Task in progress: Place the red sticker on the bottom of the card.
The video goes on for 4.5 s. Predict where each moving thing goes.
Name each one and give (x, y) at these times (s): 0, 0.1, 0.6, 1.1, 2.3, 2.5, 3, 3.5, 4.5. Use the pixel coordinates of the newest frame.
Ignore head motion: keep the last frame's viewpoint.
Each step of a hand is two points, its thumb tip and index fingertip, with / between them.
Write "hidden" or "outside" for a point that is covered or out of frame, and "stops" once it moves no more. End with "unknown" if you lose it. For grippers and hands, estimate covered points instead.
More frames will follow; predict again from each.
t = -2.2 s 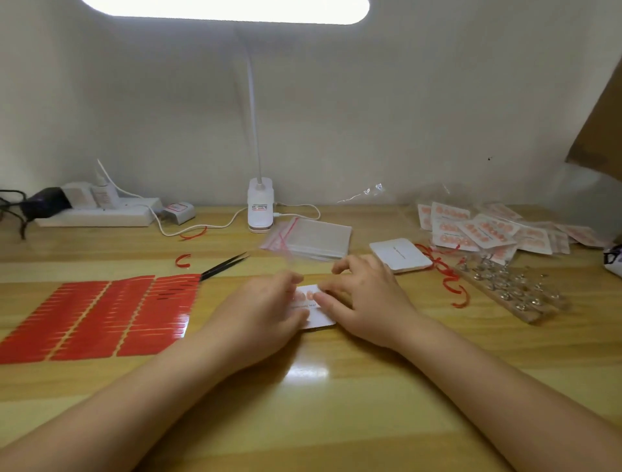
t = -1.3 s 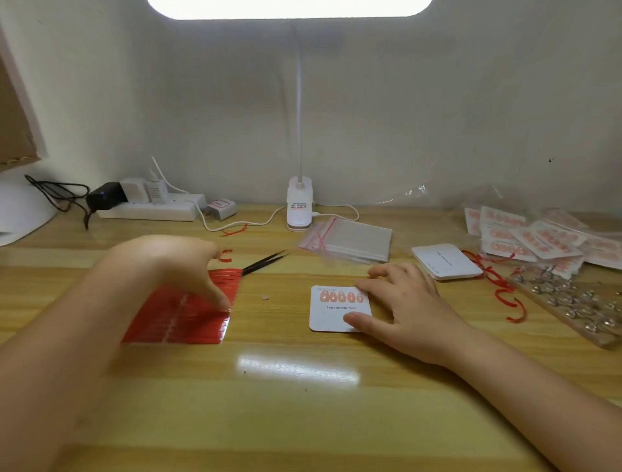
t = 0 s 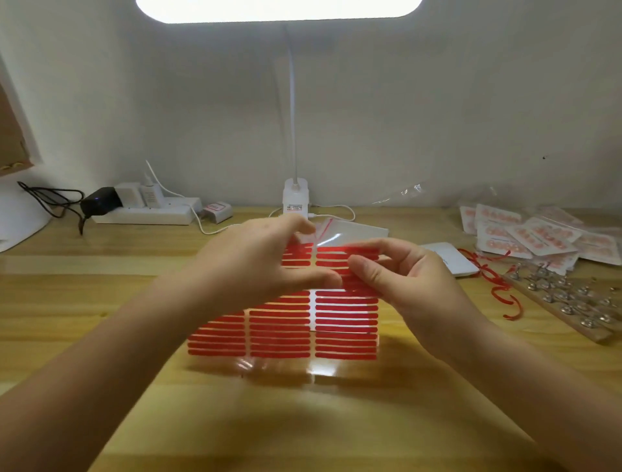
white card with pink fake nails: (335, 310) (335, 310) (335, 310) (335, 310) (335, 310) (335, 310) (335, 310) (335, 310) (343, 266)
sheet of red adhesive strips: (283, 304) (280, 297) (277, 293) (272, 294) (139, 291) (145, 314) (140, 316) stops
red adhesive strip: (347, 250) (347, 246) (366, 262) (359, 271) (353, 249) (339, 259) (323, 270) (323, 274) (321, 276)
left hand: (347, 285)/(327, 228) (335, 271)/(320, 239) (347, 279)/(333, 249) (347, 287)/(337, 257) (202, 259)/(190, 257) (204, 278)/(178, 249) (337, 260)/(329, 237) (331, 265)/(324, 235) (326, 267)/(321, 236)
right hand: (356, 262)/(339, 251) (360, 258)/(343, 246) (347, 258)/(342, 238) (343, 270)/(336, 254) (369, 251)/(359, 245) (362, 268)/(351, 258) (349, 284)/(335, 270) (350, 282)/(336, 271) (350, 305)/(364, 225)

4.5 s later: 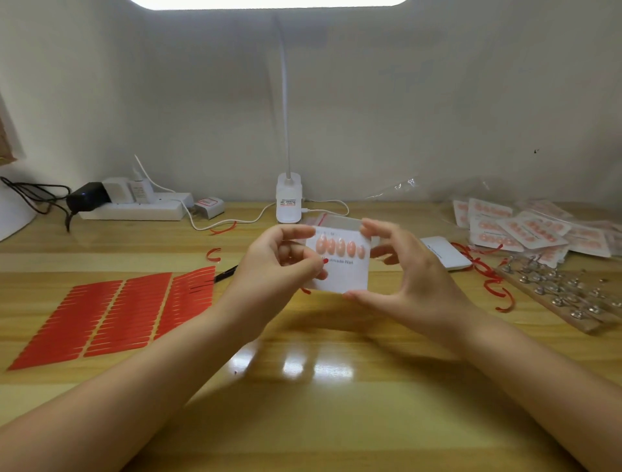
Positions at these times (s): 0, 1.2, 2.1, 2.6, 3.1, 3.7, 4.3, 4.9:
white card with pink fake nails: (337, 260) (328, 200) (322, 214) (319, 218) (332, 227) (345, 211) (341, 201) (339, 203)
red adhesive strip: (315, 271) (309, 205) (335, 238) (337, 242) (350, 246) (351, 227) (345, 222) (340, 225)
left hand: (320, 261)/(315, 230) (308, 198)/(292, 170) (335, 235)/(312, 204) (337, 241)/(317, 209) (359, 251)/(328, 211) (351, 240)/(312, 188) (325, 213)/(287, 182) (318, 213)/(282, 194)
right hand: (345, 299)/(358, 219) (363, 241)/(353, 207) (343, 254)/(327, 239) (341, 258)/(326, 250) (356, 251)/(347, 260) (373, 229)/(364, 237) (378, 221)/(364, 220) (373, 224)/(359, 218)

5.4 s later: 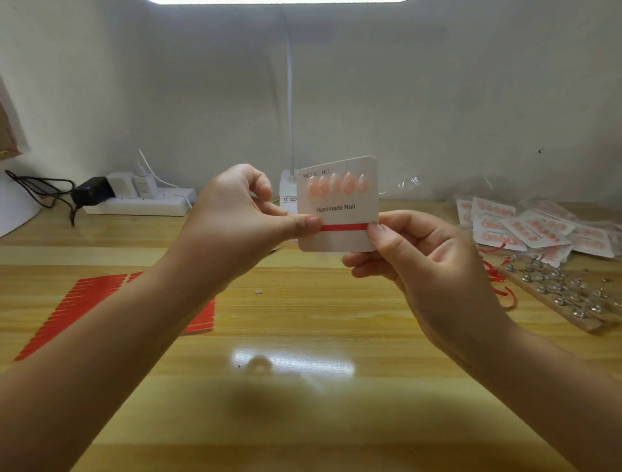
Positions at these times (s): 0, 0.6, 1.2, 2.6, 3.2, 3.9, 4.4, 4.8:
white card with pink fake nails: (338, 204) (348, 197) (345, 232) (324, 251) (321, 257) (324, 260) (317, 260) (315, 263)
red adhesive strip: (340, 227) (346, 217) (340, 249) (326, 266) (325, 275) hidden hidden hidden
left hand: (323, 220)/(270, 197) (283, 198)/(292, 195) (328, 238)/(316, 198) (303, 257)/(293, 220) (336, 279)/(340, 246) (336, 281)/(340, 252) (331, 280)/(345, 247) (336, 281)/(350, 255)
right hand: (373, 227)/(356, 222) (387, 218)/(364, 213) (360, 249)/(353, 253) (349, 278)/(341, 285) (339, 284)/(332, 293) (339, 286)/(329, 295) (338, 285)/(330, 294) (340, 287)/(333, 298)

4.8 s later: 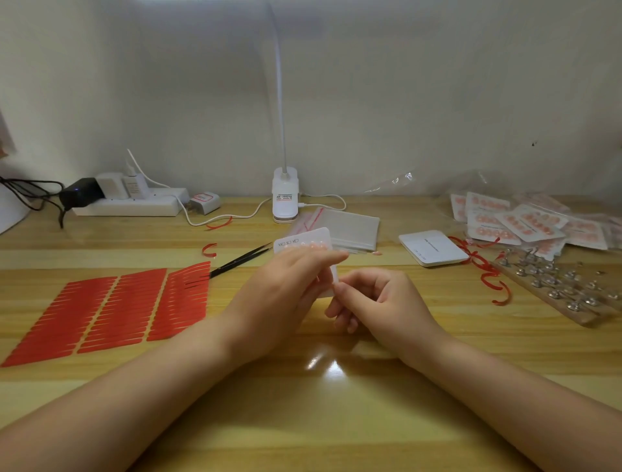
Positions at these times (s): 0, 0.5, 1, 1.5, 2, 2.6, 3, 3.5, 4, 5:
white card with pink fake nails: (307, 261) (307, 266) (303, 266) (306, 263) (307, 274) (310, 266) (307, 268) (312, 271) (314, 268) (307, 266)
left hand: (329, 279)/(343, 252) (315, 278)/(335, 253) (325, 277)/(340, 260) (321, 278)/(343, 250) (329, 278)/(342, 256) (323, 274)/(341, 253) (334, 276)/(339, 254) (332, 280)/(331, 249) (325, 281)/(323, 252) (327, 283)/(330, 260)

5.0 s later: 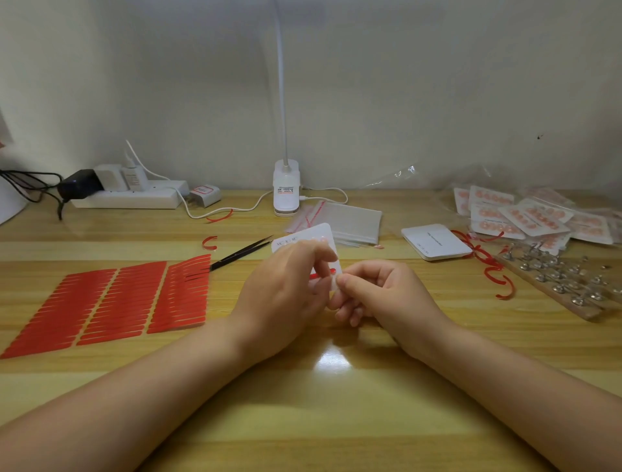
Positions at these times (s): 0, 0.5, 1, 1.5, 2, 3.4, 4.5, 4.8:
white card with pink fake nails: (309, 259) (314, 263) (311, 257) (311, 258) (314, 262) (311, 252) (326, 238) (327, 244)
left hand: (329, 276)/(332, 253) (326, 274)/(328, 249) (332, 271)/(334, 245) (331, 270)/(338, 246) (334, 269)/(329, 230) (332, 265)/(329, 230) (299, 241)/(306, 259) (295, 246)/(307, 262)
right hand: (335, 278)/(330, 290) (334, 281)/(332, 292) (338, 275)/(333, 285) (341, 273)/(334, 283) (339, 275)/(334, 285) (339, 271)/(335, 280) (349, 255)/(346, 271) (355, 258)/(343, 272)

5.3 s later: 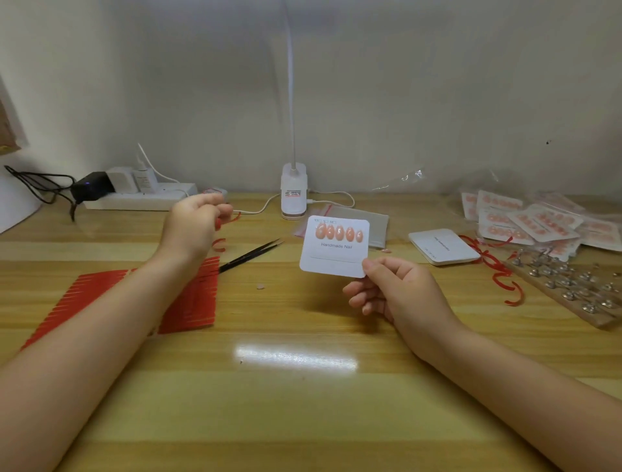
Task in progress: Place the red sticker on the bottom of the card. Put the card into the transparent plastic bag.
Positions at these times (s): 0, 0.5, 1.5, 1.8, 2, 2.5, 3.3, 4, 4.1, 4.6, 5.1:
white card with pink fake nails: (334, 247) (332, 250) (329, 245) (348, 210) (364, 186) (217, 209) (155, 228) (153, 228) (151, 226) (158, 214) (186, 201)
left hand: (214, 212)/(224, 197) (224, 229)/(222, 206) (292, 235)/(308, 257) (258, 214)/(265, 241) (258, 236)/(259, 224) (42, 215)/(49, 205) outside outside outside outside outside
right hand: (363, 260)/(350, 270) (360, 262)/(348, 272) (361, 263)/(349, 277) (381, 229)/(367, 242) (393, 203)/(377, 211) (243, 221)/(229, 232) (182, 237)/(170, 256) (181, 237)/(168, 255) (178, 236)/(166, 255) (188, 228)/(175, 246) (219, 213)/(205, 220)

